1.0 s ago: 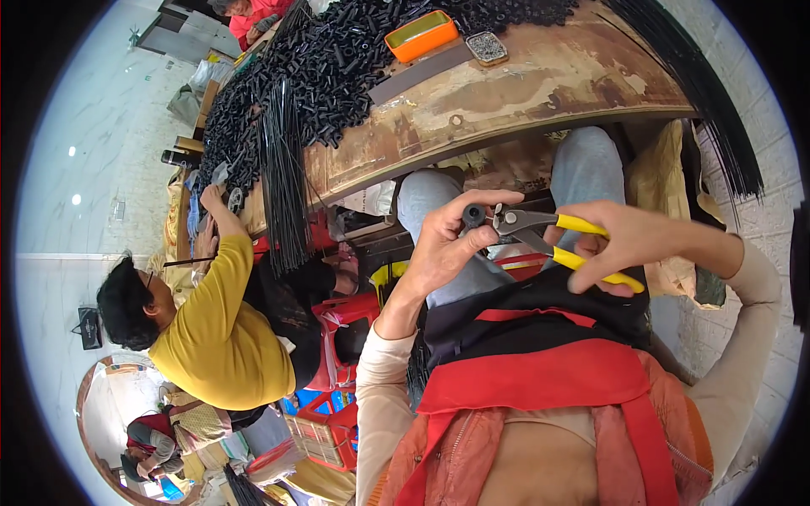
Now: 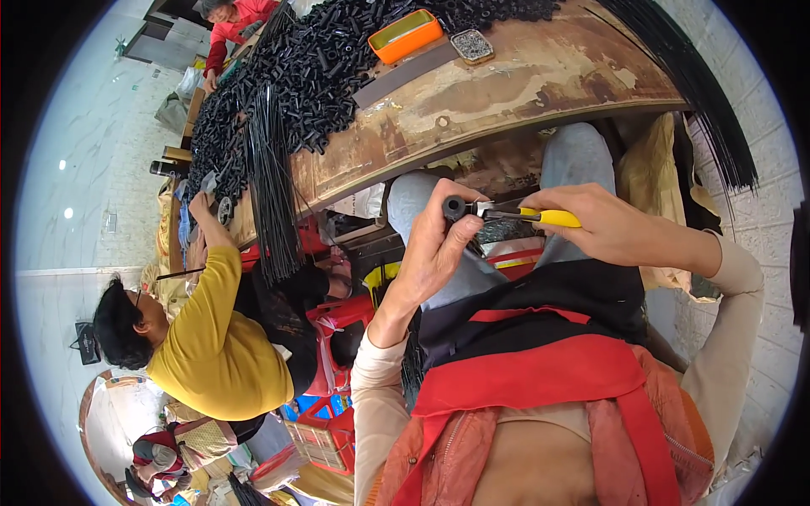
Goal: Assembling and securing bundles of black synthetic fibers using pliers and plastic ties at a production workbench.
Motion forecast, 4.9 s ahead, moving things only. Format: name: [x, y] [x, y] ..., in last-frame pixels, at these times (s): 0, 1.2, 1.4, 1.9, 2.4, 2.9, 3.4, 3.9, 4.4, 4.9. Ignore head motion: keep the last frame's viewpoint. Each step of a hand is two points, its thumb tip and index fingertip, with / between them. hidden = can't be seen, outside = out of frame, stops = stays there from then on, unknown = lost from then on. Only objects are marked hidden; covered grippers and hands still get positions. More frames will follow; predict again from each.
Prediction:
yellow-handled pliers: [529, 215] [481, 57] [479, 50] [481, 5] [526, 95] [546, 123] [549, 131] [542, 189] [534, 210] [540, 197]
black rod bundle with plastic hub: [457, 211] [414, 184] [421, 186] [425, 214] [452, 203] [499, 206] [493, 212] [439, 195] [438, 203] [445, 205]
left hand: [479, 220]/[476, 205] [399, 171]/[422, 155] [415, 171]/[437, 158] [416, 199]/[436, 174] [440, 188]/[460, 148] [484, 183]/[506, 143] [486, 189]/[506, 145] [414, 178]/[460, 149] [416, 185]/[464, 188] [426, 193]/[470, 194]
right hand: [543, 228]/[533, 209] [485, 47]/[478, 44] [484, 47]/[476, 44] [460, 24]/[465, 28] [495, 135]/[487, 138] [517, 178]/[514, 176] [512, 187]/[511, 183] [534, 205]/[538, 207] [528, 236]/[500, 211] [528, 214]/[517, 213]

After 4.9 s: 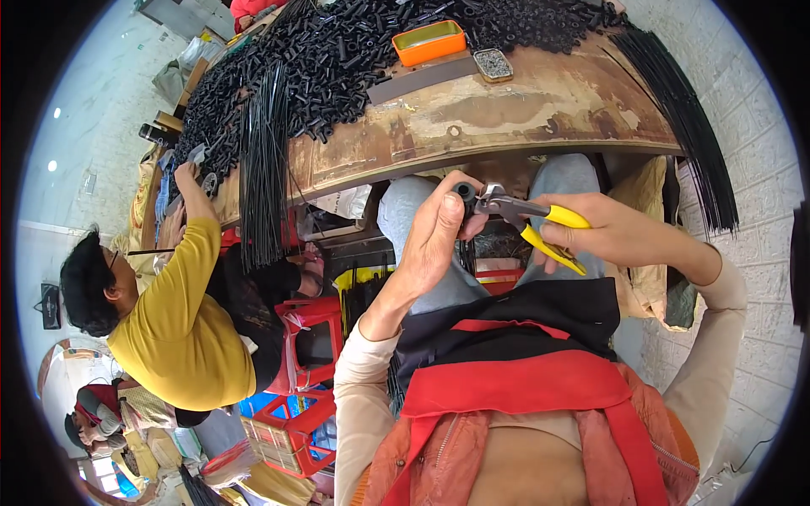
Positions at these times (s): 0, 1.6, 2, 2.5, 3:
yellow-handled pliers: [532, 219] [582, 117] [602, 121] stops
black rod bundle with plastic hub: [464, 209] [334, 260] [389, 308] hidden hidden
left hand: [452, 193]/[485, 203] [284, 172]/[326, 179] [366, 279]/[363, 275] [394, 310]/[386, 297] [384, 301]/[374, 283]
right hand: [543, 229]/[527, 227] [609, 112]/[612, 108] [687, 117]/[694, 109] [699, 102]/[702, 99] [693, 74]/[695, 78]

